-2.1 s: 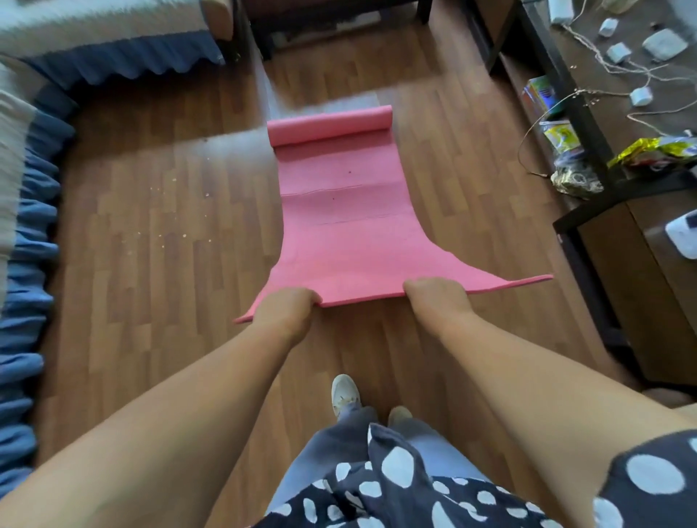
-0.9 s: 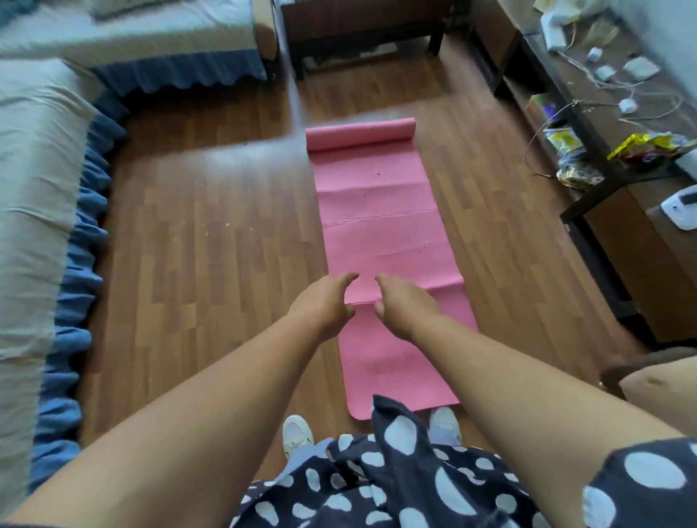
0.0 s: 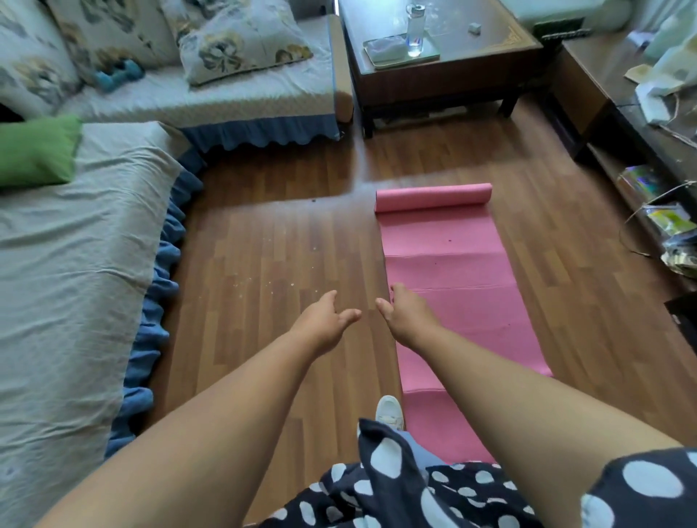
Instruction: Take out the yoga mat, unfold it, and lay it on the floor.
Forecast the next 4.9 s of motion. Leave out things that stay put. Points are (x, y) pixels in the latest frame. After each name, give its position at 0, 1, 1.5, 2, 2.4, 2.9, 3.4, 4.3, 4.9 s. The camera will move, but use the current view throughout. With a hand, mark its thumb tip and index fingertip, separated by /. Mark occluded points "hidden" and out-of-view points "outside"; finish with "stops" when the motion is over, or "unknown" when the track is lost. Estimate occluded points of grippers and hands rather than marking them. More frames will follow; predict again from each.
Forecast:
left hand: (361, 307)/(333, 287) (365, 130)/(359, 121) (400, 124)/(408, 110) (433, 127)/(451, 116) (417, 173)/(437, 165) (415, 206)/(435, 204) (413, 213)/(434, 214) (410, 211)/(419, 213) (423, 204)/(429, 207)
right hand: (378, 297)/(390, 294) (396, 142)/(413, 151) (434, 118)/(442, 134) (456, 133)/(464, 153) (436, 173)/(446, 192) (425, 208)/(441, 218) (411, 222)/(432, 222) (413, 247)/(429, 246) (409, 233)/(424, 227)

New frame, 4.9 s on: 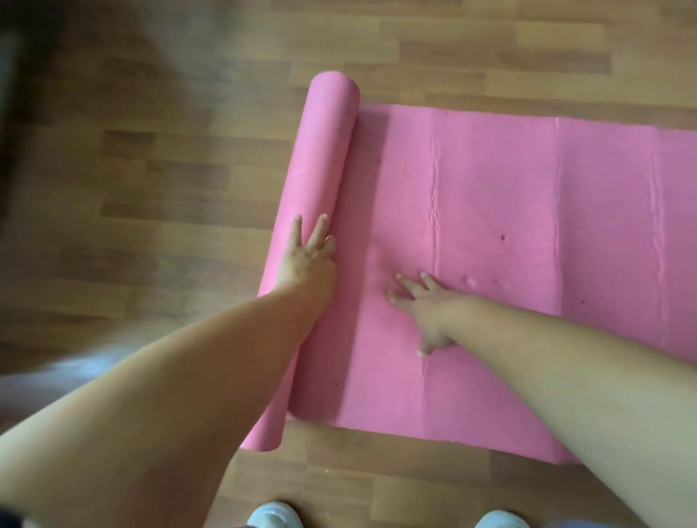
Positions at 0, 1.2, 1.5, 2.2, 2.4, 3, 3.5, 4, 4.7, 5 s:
left hand: (325, 273)/(330, 253) (249, 243)/(280, 224) (187, 244)/(207, 203) (219, 240)/(198, 204) (317, 309)/(270, 250) (309, 305)/(262, 242) (393, 369)/(390, 271) (392, 356)/(395, 256) (377, 348)/(400, 274) (310, 320)/(334, 243)
right hand: (422, 352)/(390, 291) (342, 348)/(318, 287) (349, 369)/(319, 302) (343, 370)/(320, 304) (344, 368)/(321, 304) (421, 368)/(405, 285) (432, 310)/(449, 255) (447, 312)/(471, 255) (526, 288)/(547, 231) (445, 330)/(453, 248)

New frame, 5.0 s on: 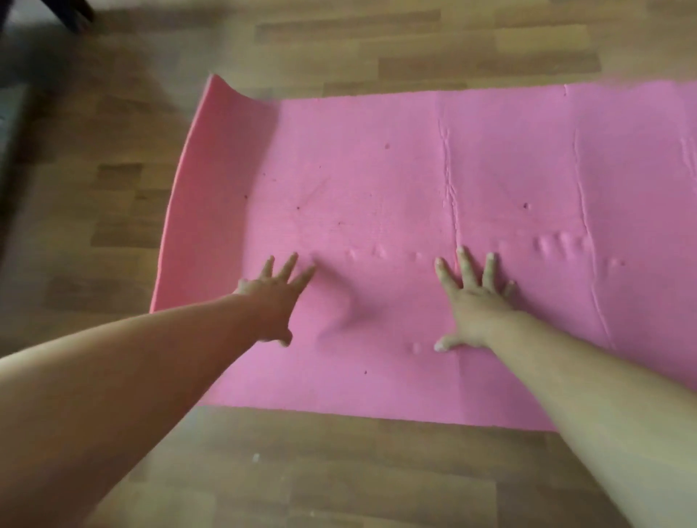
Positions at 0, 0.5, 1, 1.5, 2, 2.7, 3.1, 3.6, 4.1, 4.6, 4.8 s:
left hand: (289, 343)/(313, 261) (259, 396)/(262, 293) (269, 313)/(259, 274) (259, 288)/(267, 200) (261, 292)/(260, 220) (245, 223)/(228, 162) (263, 325)/(228, 269) (269, 388)/(232, 337) (275, 349)/(247, 284) (289, 370)/(256, 312) (298, 389)/(265, 355)
right hand: (436, 350)/(440, 260) (421, 338)/(428, 252) (318, 370)/(310, 280) (331, 350)/(307, 281) (336, 336)/(317, 248) (339, 339)/(316, 247) (339, 338)/(315, 250) (341, 335)/(317, 254) (352, 343)/(337, 276) (336, 319)/(354, 265) (334, 358)/(373, 306)

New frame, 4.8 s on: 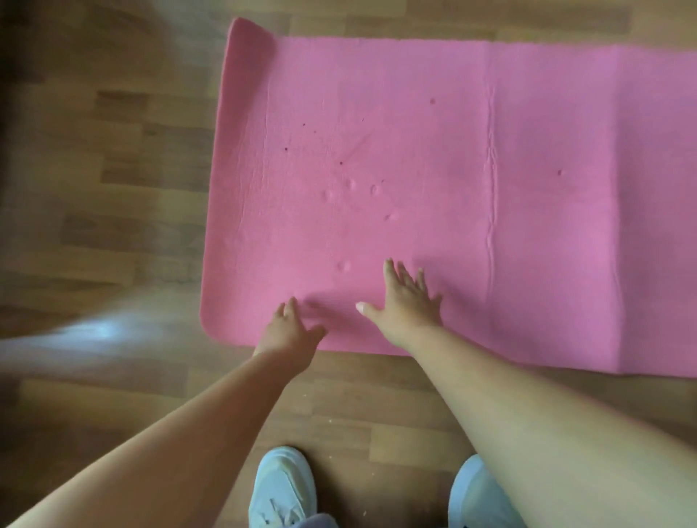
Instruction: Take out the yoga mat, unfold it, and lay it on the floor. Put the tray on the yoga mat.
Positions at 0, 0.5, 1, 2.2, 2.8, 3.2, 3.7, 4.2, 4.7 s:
left hand: (324, 324)/(291, 295) (423, 368)/(394, 334) unknown
right hand: (357, 299)/(392, 255) (462, 331)/(494, 299) unknown

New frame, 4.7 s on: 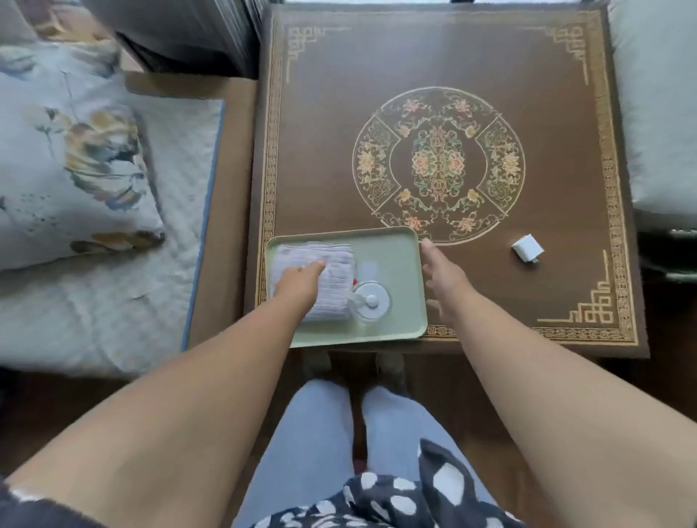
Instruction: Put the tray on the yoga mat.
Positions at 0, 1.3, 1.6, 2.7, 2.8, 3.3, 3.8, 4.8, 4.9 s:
green tray with towel and water bottle: (346, 286) (345, 289) (341, 292) (235, 345) (208, 366) outside outside outside outside
left hand: (319, 257)/(303, 269) (307, 296)/(262, 295) (306, 307)/(256, 303) (172, 425)/(123, 474) (142, 457)/(97, 516) outside outside outside outside
right hand: (422, 238)/(423, 253) (391, 274)/(408, 274) (380, 270)/(406, 270) (241, 295)/(276, 250) (206, 316)/(240, 267) outside/(34, 412) outside outside outside

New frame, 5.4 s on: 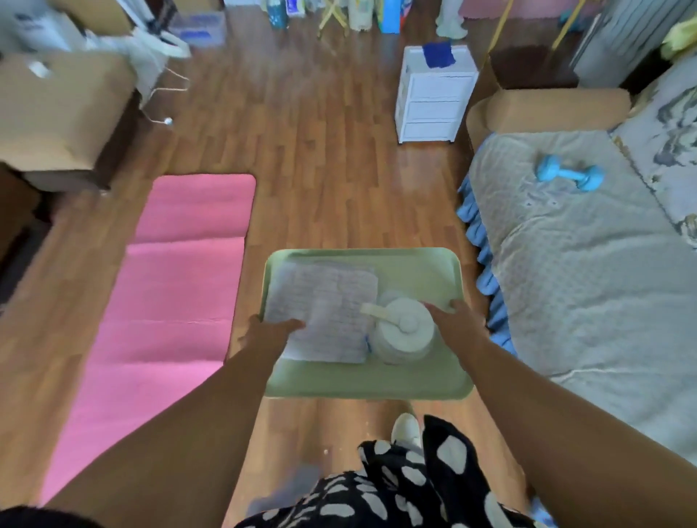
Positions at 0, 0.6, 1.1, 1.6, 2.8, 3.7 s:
green tray with towel and water bottle: (365, 321) (294, 267) (257, 254) (270, 249) (293, 319) (283, 319)
left hand: (307, 320)/(269, 319) (243, 293)/(214, 312) (224, 287)/(200, 320) (262, 285)/(249, 323) (294, 344)/(292, 361) (287, 341)/(283, 357)
right hand: (420, 298)/(449, 299) (325, 220)/(350, 217) (270, 203)/(290, 201) (265, 205)/(274, 200) (288, 292)/(291, 284) (280, 291)/(284, 294)

